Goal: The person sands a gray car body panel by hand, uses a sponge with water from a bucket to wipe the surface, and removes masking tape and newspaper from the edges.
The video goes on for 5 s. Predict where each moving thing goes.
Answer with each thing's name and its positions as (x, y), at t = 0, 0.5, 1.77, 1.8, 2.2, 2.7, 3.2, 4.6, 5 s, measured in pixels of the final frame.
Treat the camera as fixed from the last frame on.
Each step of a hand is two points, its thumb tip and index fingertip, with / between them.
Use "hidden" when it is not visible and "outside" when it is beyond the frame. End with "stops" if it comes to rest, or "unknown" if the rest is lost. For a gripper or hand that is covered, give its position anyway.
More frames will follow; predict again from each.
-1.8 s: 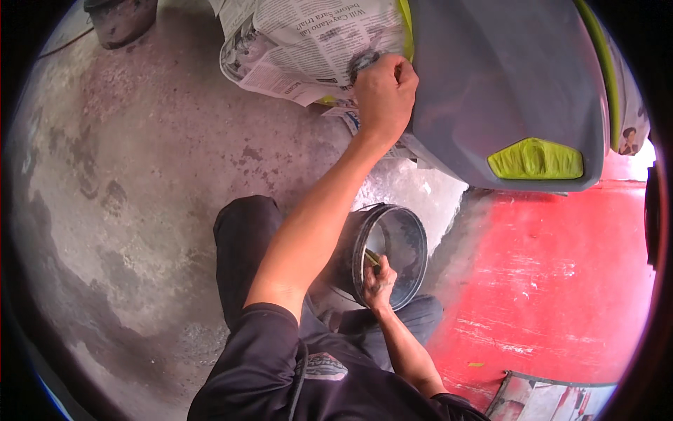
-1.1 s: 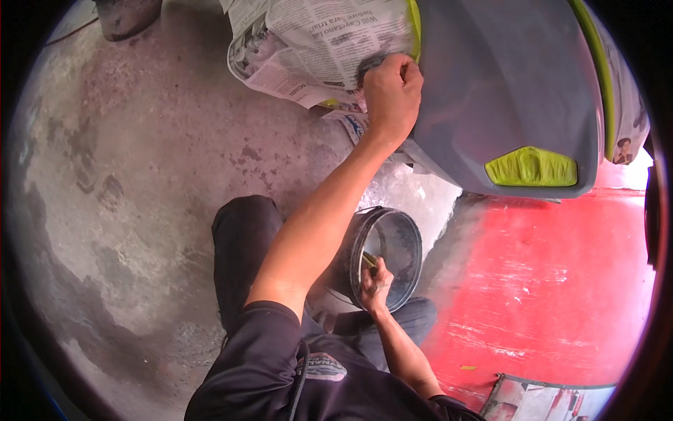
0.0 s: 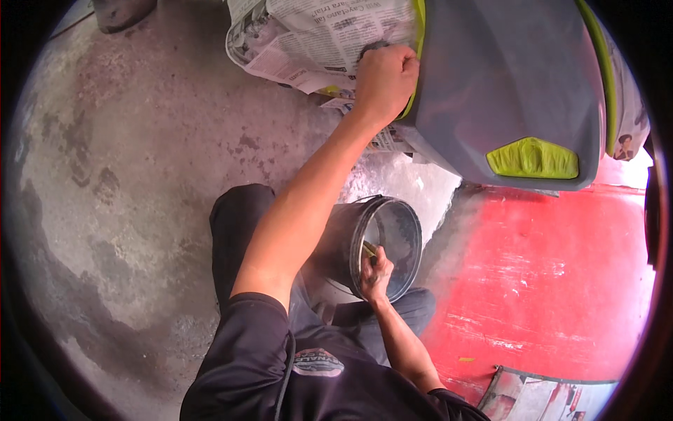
dark sanding block with yellow edge: (369, 249) (368, 248) (456, 38) (455, 48) outside (459, 15) (459, 44) hidden (453, 111)
left hand: (415, 60)/(412, 63) (419, 42)/(415, 47) (380, 214)/(379, 202) (379, 214)/(379, 202) (379, 213)/(380, 203) (377, 212)/(379, 203) (380, 213)/(382, 204) (379, 214)/(381, 202) (383, 206)/(382, 196)
right hand: (365, 254)/(369, 250) (365, 255)/(369, 249) (435, 45)/(451, 46) (435, 51)/(450, 53) outside outside/(460, 0) (439, 36)/(456, 45) (433, 125)/(421, 109) (438, 145)/(424, 122)

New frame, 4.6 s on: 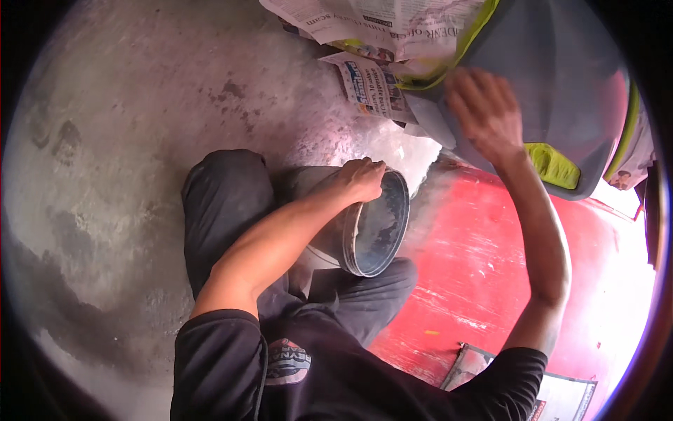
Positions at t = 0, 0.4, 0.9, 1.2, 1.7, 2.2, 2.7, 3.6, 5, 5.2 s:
dark sanding block with yellow edge: hidden (479, 98) (458, 100) (453, 96) (446, 99) (451, 103) (434, 108) (384, 256) hidden hidden
left hand: (372, 183)/(374, 171) (376, 175)/(376, 164) (378, 169)/(375, 158) (375, 165)/(374, 154) (382, 167)/(378, 155) (384, 170)/(382, 160) (383, 168)/(381, 159) (383, 168)/(381, 158) (299, 420)/(267, 395) outside/(250, 402)
right hand: (462, 107)/(454, 88) (455, 126)/(446, 101) (444, 126)/(433, 102) (438, 122)/(429, 99) (433, 121)/(422, 96) (437, 125)/(425, 101) (426, 131)/(415, 108) (390, 249)/(385, 247) unknown

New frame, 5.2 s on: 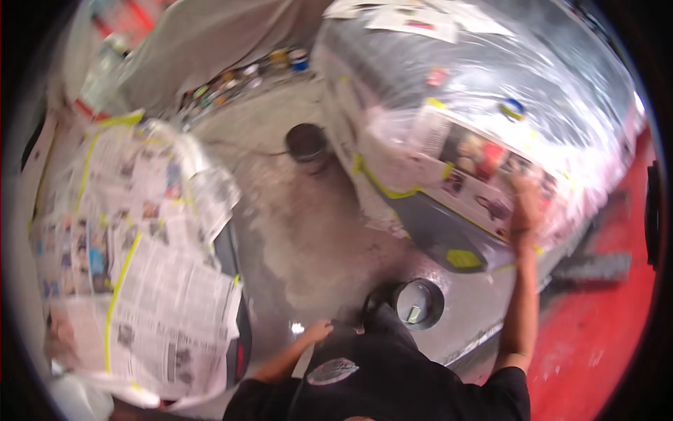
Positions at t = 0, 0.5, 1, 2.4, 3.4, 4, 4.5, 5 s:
yellow-green masking tape roll with blue core: hidden (195, 96) (195, 96) (195, 96) (204, 89) (219, 98) (234, 138) (264, 211)
left hand: (334, 328)/(331, 323) (308, 301)/(307, 301) (267, 223)/(265, 226) (215, 108)/(213, 114) (228, 85)/(227, 94) (246, 90)/(249, 95) (260, 117)/(261, 119) (245, 188)/(249, 194)
right hand: (517, 194)/(513, 179) (532, 104)/(531, 87) (322, 181)/(320, 177) (221, 89)/(221, 90) (209, 90)/(209, 89) (217, 101)/(220, 104) (230, 144)/(234, 146) (261, 213)/(265, 216)

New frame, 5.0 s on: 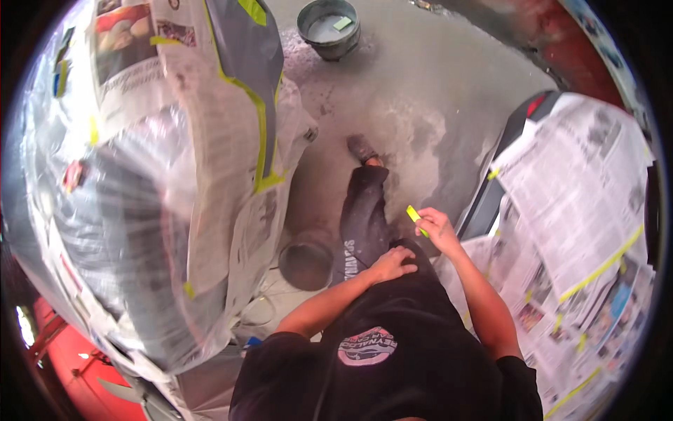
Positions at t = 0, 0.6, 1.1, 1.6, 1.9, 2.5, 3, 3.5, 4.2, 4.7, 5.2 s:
yellow-green masking tape roll with blue core: (416, 219) (386, 54) (349, 43) (337, 57) (330, 65) (319, 62) (317, 59) (312, 62) (305, 66) stops
left hand: (412, 267)/(413, 256) (443, 74)/(449, 72) (358, 49)/(358, 48) (298, 72)/(286, 73) (291, 71)/(279, 72) (303, 68)/(297, 66) (299, 65)/(296, 66) (288, 69)/(289, 70) (280, 74)/(279, 75) stops
right hand: (420, 221)/(418, 215) (387, 52)/(386, 58) (340, 46)/(347, 46) (311, 67)/(297, 67) (320, 58)/(312, 59) (314, 52)/(304, 54) (313, 51)/(304, 51) (297, 56)/(300, 55) (283, 62)/(292, 59) (282, 61)/(291, 60) (283, 65)/(291, 65)

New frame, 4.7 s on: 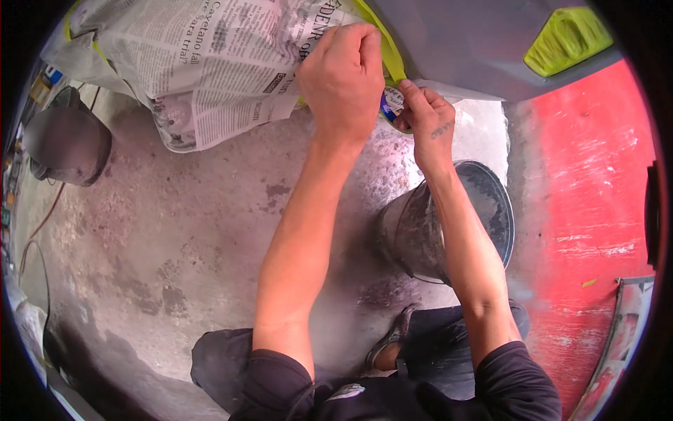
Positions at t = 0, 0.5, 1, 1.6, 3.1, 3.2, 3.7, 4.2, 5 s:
yellow-green masking tape roll with blue core: (395, 108) (388, 107) (386, 103) (388, 114) hidden hidden (386, 105) (380, 110) (385, 105)
left hand: (373, 34)/(368, 32) (374, 33)/(371, 28) (376, 37)/(374, 27) (379, 39)/(376, 33) (386, 94)/(396, 58) (386, 97)/(397, 59) (369, 89)/(397, 62) (364, 73)/(390, 58) (371, 81)/(395, 59)
right hand: (406, 83)/(404, 109) (396, 86)/(391, 111) (398, 83)/(391, 107) (400, 82)/(389, 106) (405, 76)/(393, 101) (407, 78)/(393, 101) (402, 84)/(388, 101) (397, 94)/(383, 113) (398, 91)/(384, 110)

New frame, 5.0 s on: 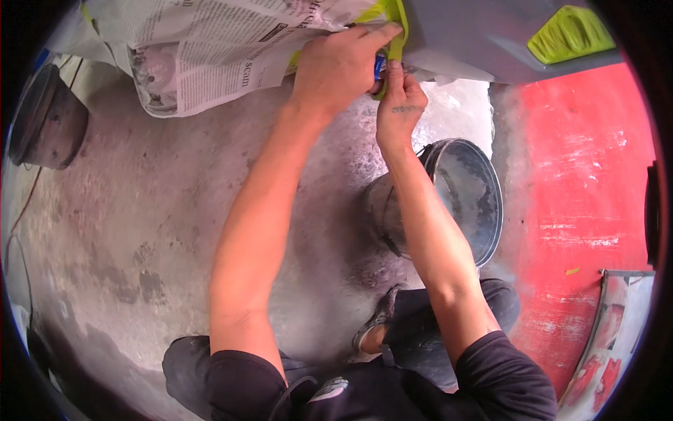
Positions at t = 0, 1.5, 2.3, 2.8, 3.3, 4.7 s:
yellow-green masking tape roll with blue core: (381, 76) (374, 83) (367, 83) (371, 83) (369, 85) hidden
left hand: (371, 47)/(399, 27) (351, 58)/(392, 32) (363, 59)/(391, 32) (365, 69)/(394, 47) (371, 63)/(382, 54) (365, 67)/(390, 55)
right hand: (396, 62)/(379, 81) (390, 64)/(375, 80) (385, 64)/(366, 79) (388, 60)/(370, 71) (384, 65)/(365, 73) (383, 58)/(369, 56)

